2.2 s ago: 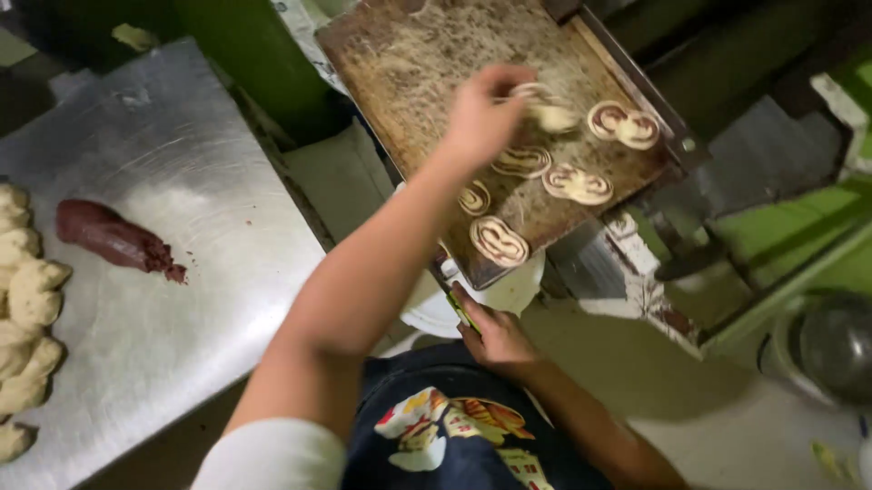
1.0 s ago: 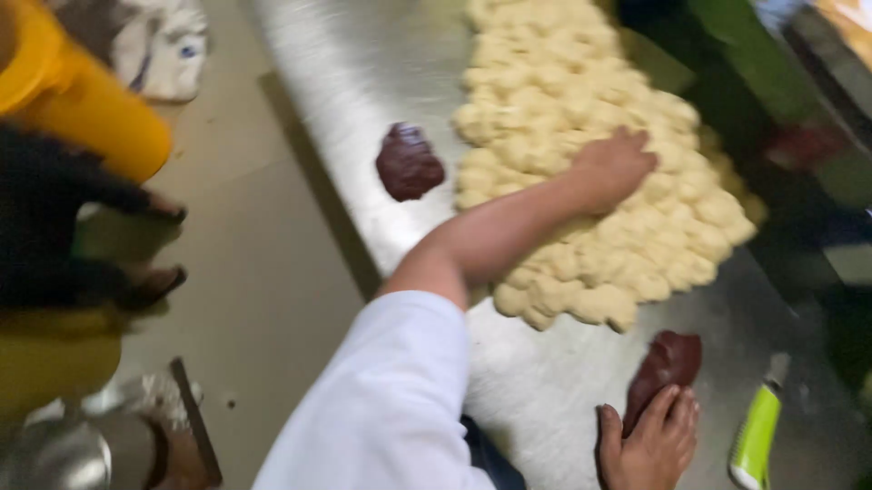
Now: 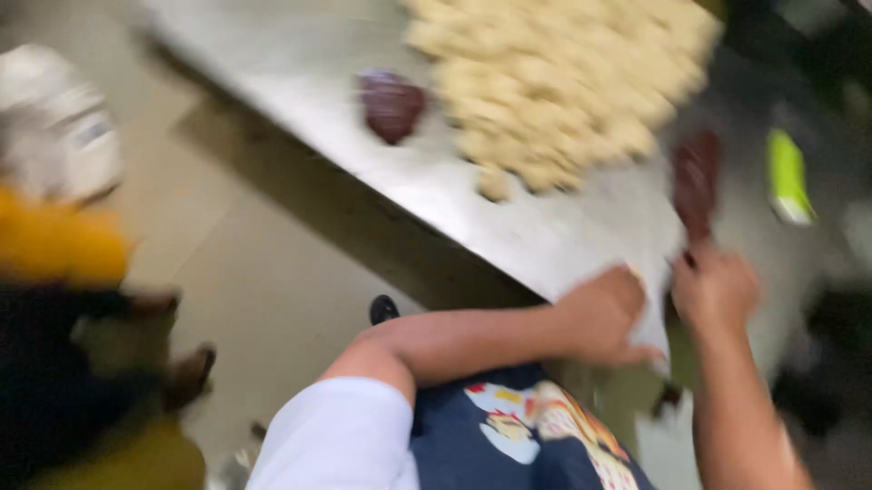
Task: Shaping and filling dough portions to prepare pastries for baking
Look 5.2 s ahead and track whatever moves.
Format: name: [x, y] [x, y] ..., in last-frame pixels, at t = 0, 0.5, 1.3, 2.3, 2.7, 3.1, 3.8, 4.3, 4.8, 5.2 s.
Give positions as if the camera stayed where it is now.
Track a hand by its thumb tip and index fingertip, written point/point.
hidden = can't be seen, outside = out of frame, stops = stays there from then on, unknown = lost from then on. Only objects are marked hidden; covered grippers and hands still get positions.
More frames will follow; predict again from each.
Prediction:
green utility knife: [788, 174] [788, 174] [788, 174] [788, 174] [788, 174] [788, 174] [753, 141] [685, 295] [621, 295] [661, 372]
pastry dough portion: [625, 294] [626, 290] [628, 274] [631, 259] [632, 253] [624, 299] [591, 260] [606, 257] [620, 259] [610, 260]
left hand: [650, 362]/[627, 309] [611, 283]/[614, 259] [616, 304]/[622, 271] [602, 355]/[638, 300] [599, 342]/[635, 306] [606, 311]/[609, 278] [572, 282]/[578, 278] [609, 248]/[602, 237] [621, 248]/[628, 257] [603, 265]/[618, 242]
right hand: [682, 262]/[691, 258] [630, 306]/[639, 292] [631, 301]/[638, 268] [579, 252]/[611, 249] [608, 170]/[638, 138] [635, 321]/[644, 298] [738, 179]/[746, 152] [666, 306]/[692, 276] [613, 328]/[623, 287] [656, 390]/[646, 344]

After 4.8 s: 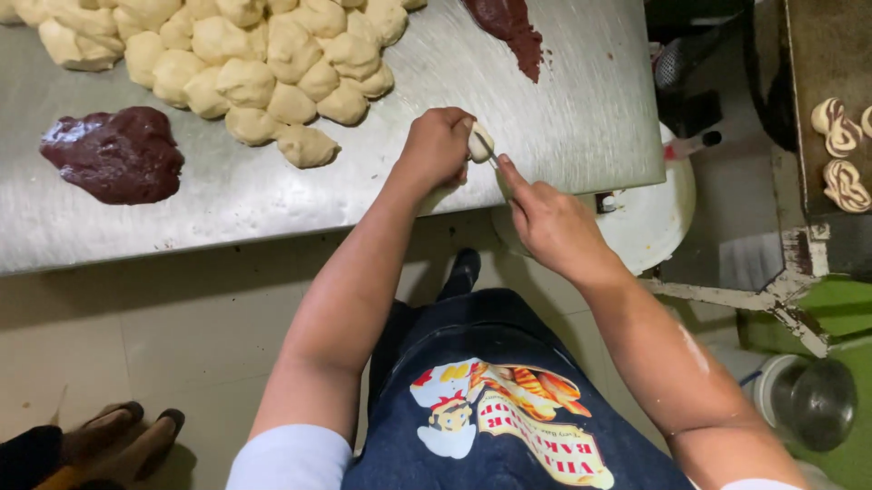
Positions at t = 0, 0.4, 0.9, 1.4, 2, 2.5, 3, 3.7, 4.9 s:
green utility knife: [501, 177] [572, 217] [700, 202] [675, 137] outside stops
pastry dough portion: [478, 142] [471, 147] [859, 62] stops
pastry dough portion: hidden hidden hidden hidden hidden [536, 35] [488, 107] [477, 125] [485, 140]
left hand: [472, 130]/[483, 131] [469, 154]/[465, 123] [830, 47]/[842, 33] [609, 18]/outside outside [510, 35]/[532, 10] [538, 176]/[515, 130] [473, 137]/[454, 109] [519, 235]/[489, 185]
right hand: [517, 206]/[499, 164] [583, 229]/[551, 196] [684, 206]/[683, 168] [665, 148]/[671, 106] [482, 48]/outside [501, 92]/outside [506, 64]/[520, 52] [488, 141]/[491, 87] [490, 163]/[496, 104]

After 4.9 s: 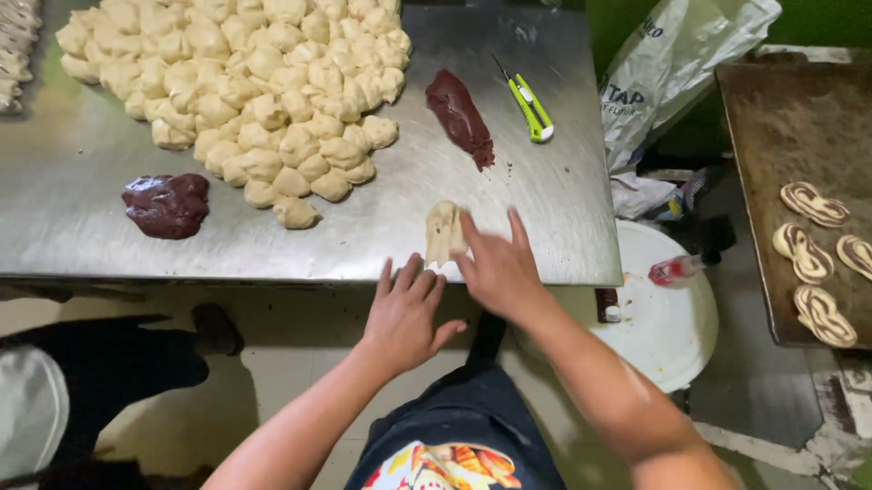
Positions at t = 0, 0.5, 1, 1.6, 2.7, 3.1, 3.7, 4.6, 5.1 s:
green utility knife: [529, 105] [529, 105] [529, 105] [529, 105] [463, 245] [551, 275] [673, 316] [590, 162] [525, 91]
pastry dough portion: [443, 234] [436, 218] [426, 239] [447, 267] [441, 231] [438, 232] [786, 162] [805, 152] [815, 147]
pastry dough portion: [296, 212] [296, 212] [296, 212] [296, 212] [296, 212] [296, 212] [296, 212] [292, 205] [295, 237]
left hand: [465, 323]/[447, 274] [484, 300]/[472, 242] [423, 277]/[416, 234] [441, 286]/[428, 254] [439, 212]/[438, 221] [433, 215]/[428, 214] [724, 157]/[740, 139] [361, 201]/[336, 173] [294, 242]/[297, 224]
right hand: [445, 254]/[456, 207] [391, 217]/[408, 193] [438, 251]/[437, 201] [487, 271]/[475, 247] [486, 285]/[474, 234] [476, 289]/[455, 244] [657, 333]/[657, 283] [586, 175]/[593, 141] [498, 130]/[497, 122]

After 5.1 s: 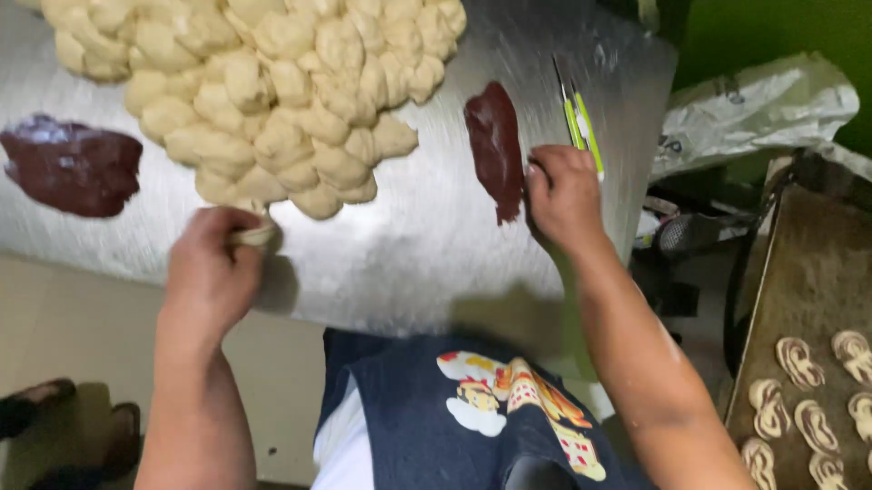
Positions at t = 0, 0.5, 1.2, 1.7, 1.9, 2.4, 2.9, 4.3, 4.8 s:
green utility knife: [579, 125] [579, 125] [579, 125] [579, 125] [579, 125] [579, 125] [579, 125] [579, 125] [572, 164]
pastry dough portion: [255, 235] [443, 257] [446, 250] [439, 269] [443, 276] [439, 291] hidden [449, 322] [455, 298]
left hand: [253, 247]/[260, 224] [465, 323]/[455, 269] [448, 242]/[443, 218] [409, 273]/[411, 241] [435, 319]/[442, 271] [406, 375]/[420, 315] [434, 344]/[460, 298] [424, 332]/[424, 315] [457, 323]/[442, 326]
right hand: [531, 164]/[533, 153] [481, 198]/[495, 196] [451, 265]/[477, 227] [456, 278]/[474, 241] [421, 330]/[449, 270] [430, 343]/[449, 297] [384, 256]/[414, 238] [540, 198]/[561, 161] [566, 197]/[574, 172]

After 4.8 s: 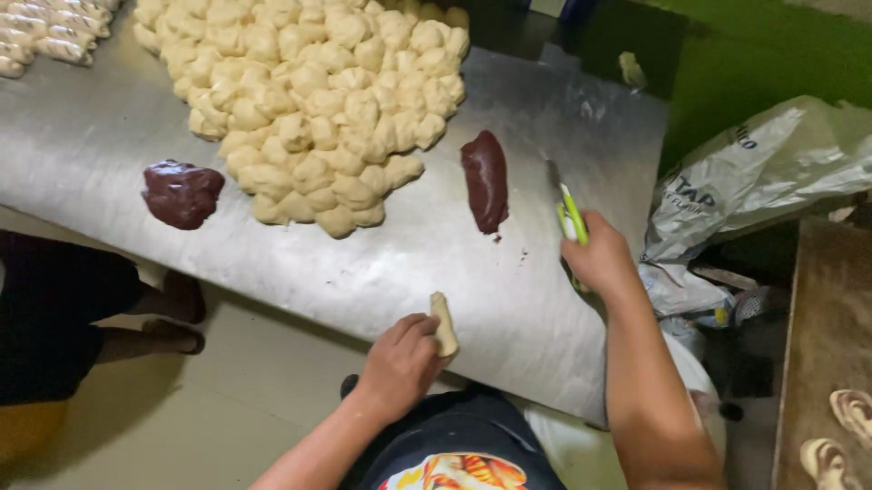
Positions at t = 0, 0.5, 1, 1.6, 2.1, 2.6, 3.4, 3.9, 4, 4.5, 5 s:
green utility knife: [571, 215] [456, 335] [564, 410] outside [660, 442] [633, 345] [590, 191] stops
pastry dough portion: [443, 324] [455, 305] [454, 310] [823, 351] [866, 348] stops
left hand: [447, 352]/[432, 353] [455, 286]/[458, 284] [443, 286]/[444, 281] [781, 322]/[768, 316] [724, 283]/[750, 257] [384, 162]/[384, 156] [465, 338]/[452, 294] [431, 283]/[444, 245] [425, 293]/[441, 247] [442, 283]/[444, 273] [428, 328]/[442, 279]
right hand: [567, 245]/[577, 224] [464, 386]/[467, 328] [468, 395]/[457, 354] outside/[675, 460] [649, 436]/[672, 398] [532, 211]/[551, 174] [504, 212]/[507, 208] [466, 276]/[480, 272] [439, 298]/[457, 274] [449, 310]/[449, 267] [428, 332]/[446, 282]

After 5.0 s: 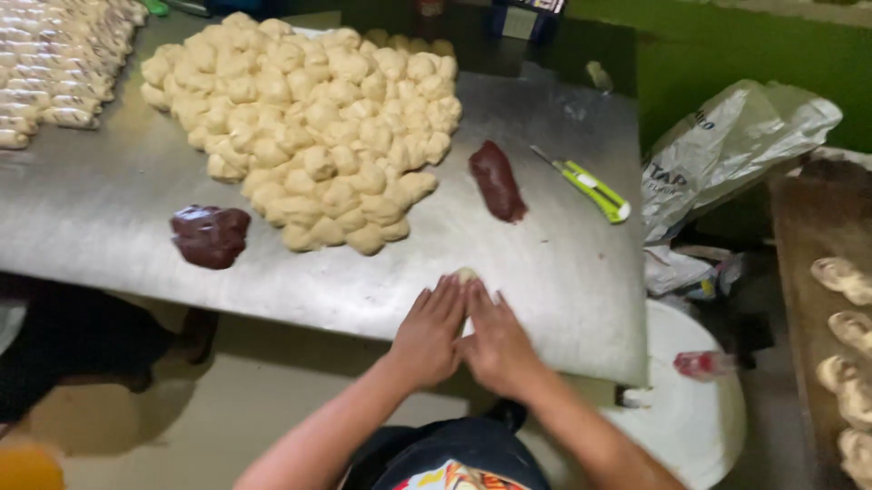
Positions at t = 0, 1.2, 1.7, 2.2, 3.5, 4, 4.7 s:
green utility knife: [591, 189] [591, 189] [591, 189] [591, 189] [479, 315] [523, 348] [559, 259]
pastry dough portion: [465, 286] [469, 260] [476, 310] [461, 303] [481, 291] [471, 295] [484, 272]
left hand: [465, 327]/[470, 279] [483, 381]/[495, 319] [441, 335]/[449, 293] [450, 310]/[446, 297] [480, 268]/[475, 277] [467, 286]/[466, 281] [474, 274]/[487, 238]
right hand: [462, 332]/[473, 282] [433, 220]/[456, 197] [470, 380]/[465, 328] [578, 203]/[590, 167] [487, 354]/[480, 306] [533, 381]/[522, 328] [481, 297]/[500, 256]

